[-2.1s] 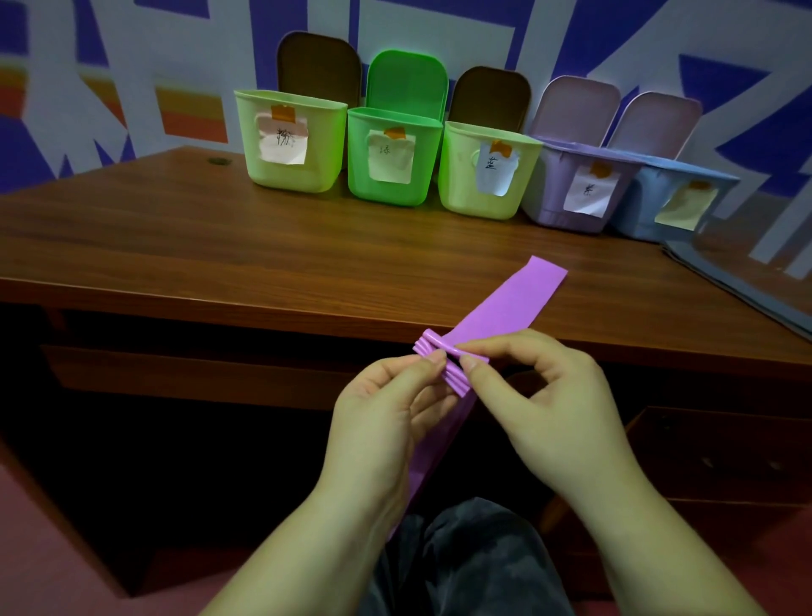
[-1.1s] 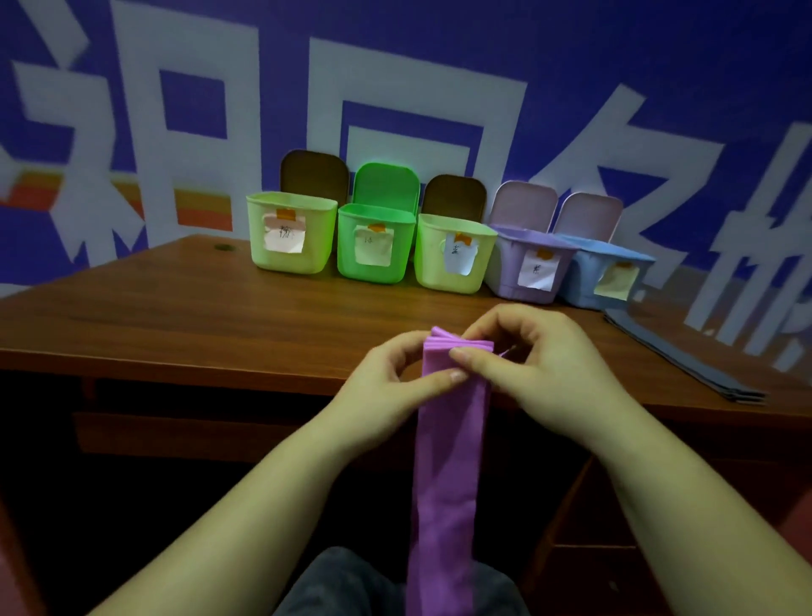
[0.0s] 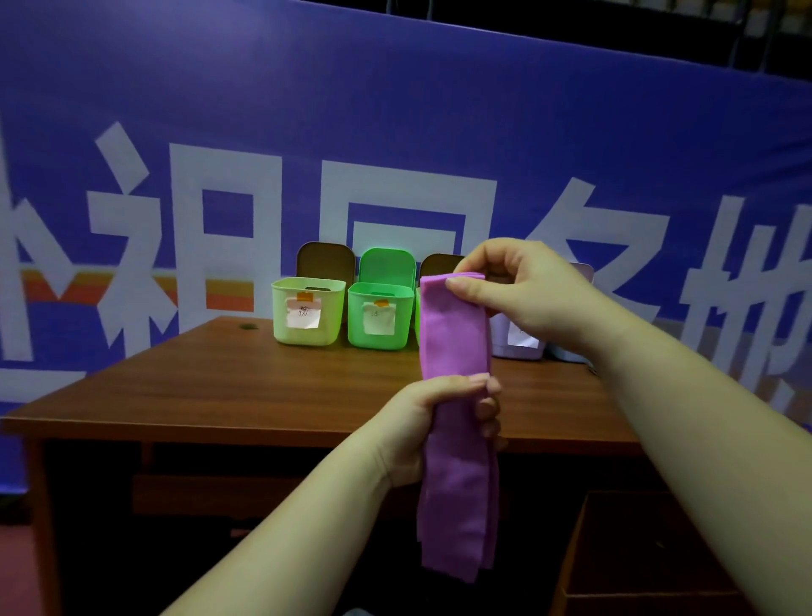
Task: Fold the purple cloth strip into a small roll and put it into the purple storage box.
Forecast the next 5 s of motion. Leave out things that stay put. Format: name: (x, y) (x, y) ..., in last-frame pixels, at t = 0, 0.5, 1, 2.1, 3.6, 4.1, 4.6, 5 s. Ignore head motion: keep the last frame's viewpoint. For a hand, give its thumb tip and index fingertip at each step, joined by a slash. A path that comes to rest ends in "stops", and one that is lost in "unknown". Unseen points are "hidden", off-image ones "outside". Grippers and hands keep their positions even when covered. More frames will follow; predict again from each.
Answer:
purple cloth strip bundle: (457, 425) (453, 439) (432, 457) (450, 467) (421, 418) (417, 413) (389, 414) (425, 395)
left hand: (497, 388)/(513, 393) (463, 411)/(504, 372) (449, 327)/(455, 323) (476, 463)/(493, 467) (345, 374)/(327, 388) (337, 414)/(331, 404) (334, 400)/(335, 397) (332, 406)/(328, 408)
right hand: (443, 280)/(448, 279) (449, 284)/(451, 288) (435, 318)/(440, 313) (449, 299)/(451, 304) (494, 393)/(504, 404) (491, 394)/(503, 406) (381, 390)/(377, 389) (329, 411)/(344, 413)

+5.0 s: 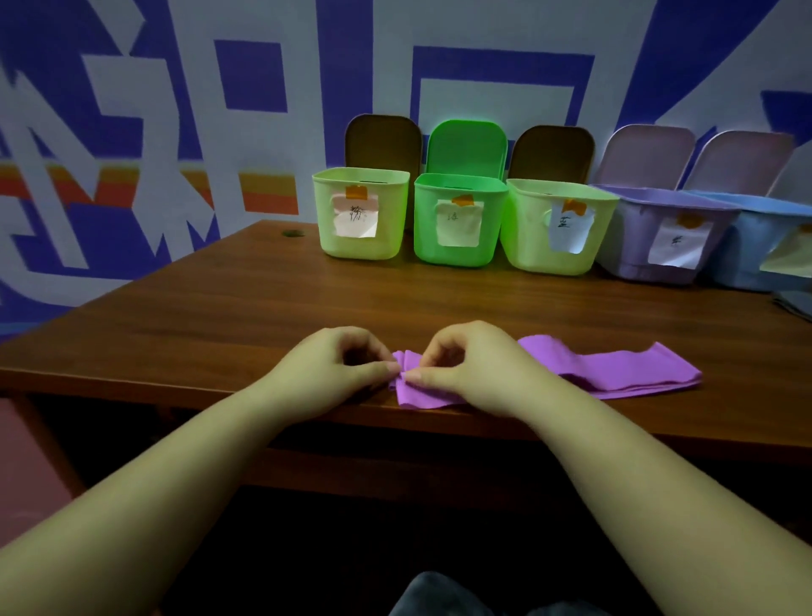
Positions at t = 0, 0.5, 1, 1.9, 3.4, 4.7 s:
purple cloth strip bundle: (556, 361) (563, 364) (546, 368) (569, 369) (589, 371) (600, 371)
left hand: (401, 367)/(396, 368) (395, 376)/(392, 372) (395, 367)/(400, 363) (419, 333)/(414, 339) (452, 308)/(467, 318) (431, 309)/(445, 316)
right hand: (397, 376)/(420, 378) (451, 318)/(454, 333) (378, 375)/(418, 364) (466, 312)/(462, 330) (466, 298)/(464, 310) (441, 306)/(438, 315)

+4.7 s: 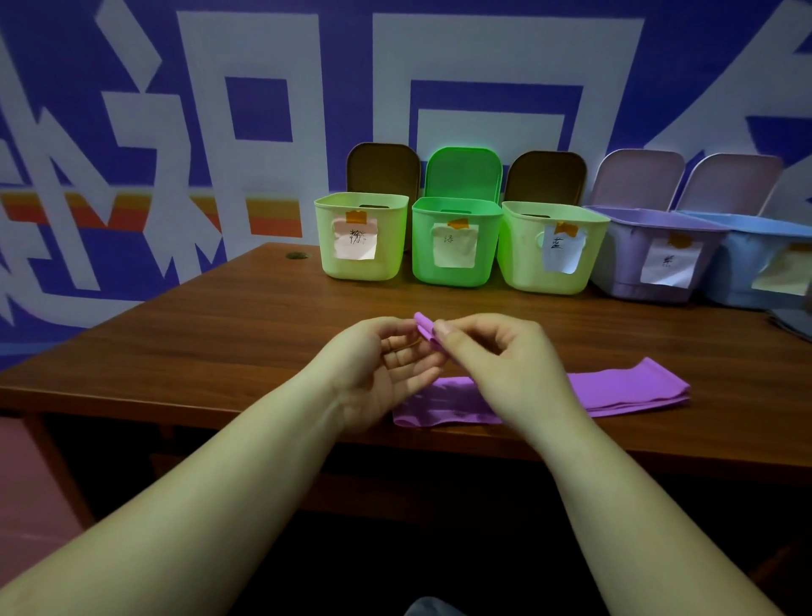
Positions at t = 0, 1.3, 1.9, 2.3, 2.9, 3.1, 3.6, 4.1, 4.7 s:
purple cloth strip bundle: (584, 390) (539, 397) (543, 396) (549, 396) (569, 395) (542, 397) (546, 397) (541, 398) (551, 395)
left hand: (423, 330)/(435, 336) (384, 400)/(383, 386) (388, 401)/(406, 376) (407, 379)/(408, 362) (392, 405)/(401, 402) (388, 411)/(398, 400) (393, 411)/(397, 401) (399, 428)/(397, 402) (385, 402)/(387, 402)
right hand: (431, 327)/(428, 336) (431, 416)/(388, 400) (387, 408)/(401, 389) (403, 390)/(413, 392) (404, 368)/(410, 373) (398, 397)/(396, 398) (397, 393)/(397, 398) (402, 441)/(396, 403) (421, 372)/(431, 381)

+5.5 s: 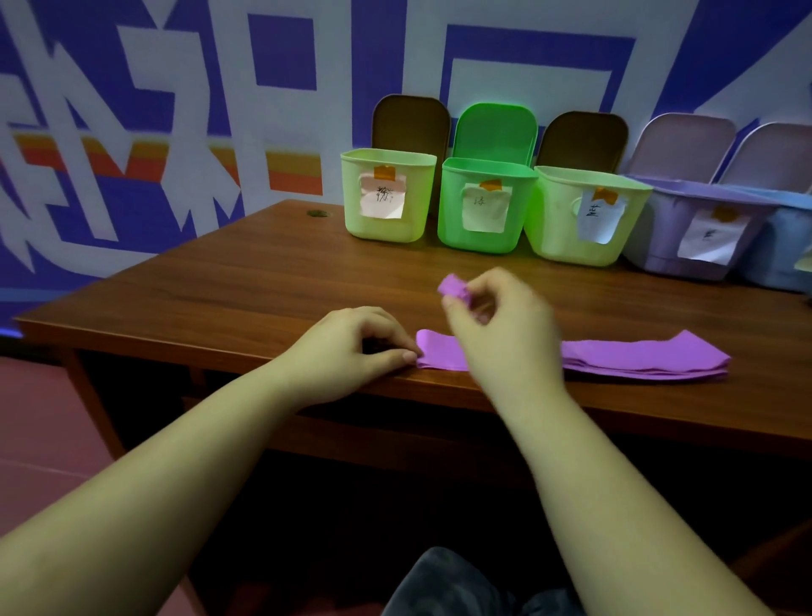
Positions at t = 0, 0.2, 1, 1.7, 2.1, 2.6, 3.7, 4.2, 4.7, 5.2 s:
purple cloth strip bundle: (577, 356) (571, 358) (547, 359) (561, 362) outside outside outside outside (743, 575) (710, 498)
left hand: (414, 356)/(420, 352) (412, 355)/(420, 351) (431, 351)/(396, 350) (398, 418)/(383, 382) outside/(507, 449) outside outside outside outside (802, 563)/outside
right hand: (451, 286)/(460, 300) (423, 339)/(430, 342) (662, 346)/(716, 342) (741, 339)/(740, 328) (671, 453)/(678, 402) outside outside/(784, 533) (730, 328)/(724, 313) outside outside/(769, 88)

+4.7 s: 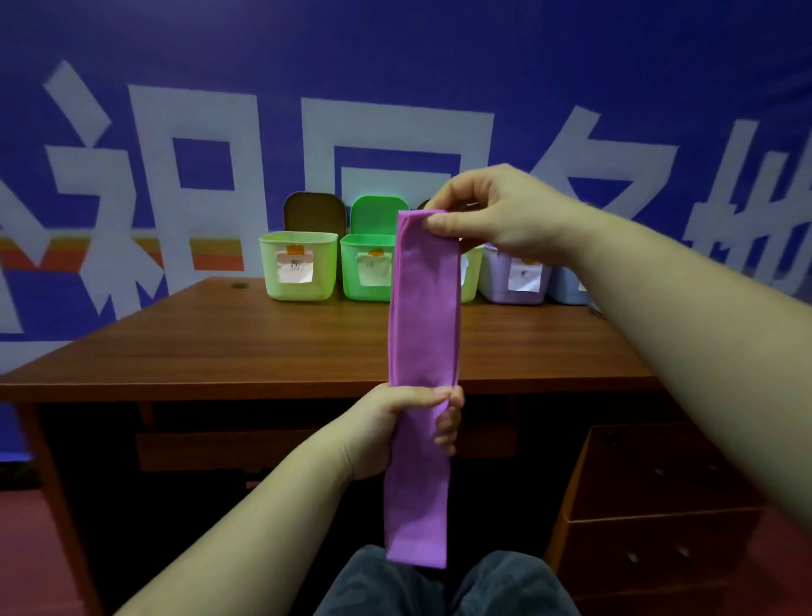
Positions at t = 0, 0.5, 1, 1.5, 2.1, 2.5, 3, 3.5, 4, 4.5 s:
purple cloth strip bundle: (422, 378) (430, 368) (430, 357) (428, 352) (433, 381) (436, 522) (449, 551) (468, 543) (471, 539) (438, 456)
left hand: (457, 410)/(470, 407) (462, 384)/(475, 400) (447, 436)/(449, 446) (415, 498)/(441, 478) (412, 465)/(426, 429) (423, 405)/(417, 400) (461, 430)/(456, 424) (475, 437)/(465, 434) (482, 400)/(470, 406) (456, 363)/(455, 358)
right hand: (424, 219)/(419, 222) (429, 213)/(422, 214) (439, 207)/(437, 209) (443, 207)/(441, 207) (443, 273)/(441, 272) (429, 417)/(428, 410) (482, 431)/(463, 419) (499, 420)/(472, 420) (480, 411)/(464, 393) (464, 347)/(454, 357)

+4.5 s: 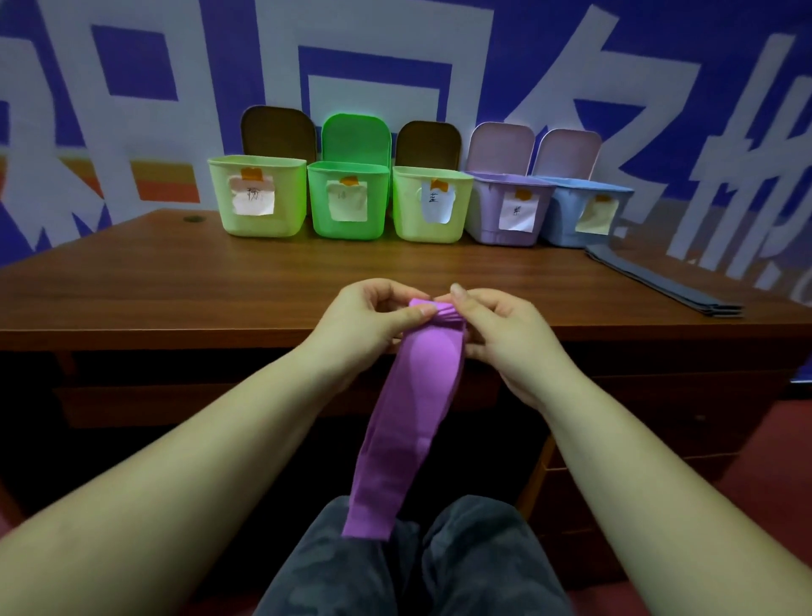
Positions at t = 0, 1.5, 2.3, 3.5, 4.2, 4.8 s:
purple cloth strip bundle: (409, 417) (414, 370) (412, 377) (421, 359) (416, 393) (409, 406)
left hand: (434, 309)/(432, 303) (408, 307)/(415, 295) (424, 302)/(427, 295) (423, 317)/(416, 310) (429, 324)/(439, 310) (424, 344)/(459, 323)
right hand: (444, 291)/(431, 303) (423, 302)/(420, 297) (425, 314)/(425, 300) (428, 311)/(421, 297) (440, 298)/(432, 293) (403, 280)/(395, 247)

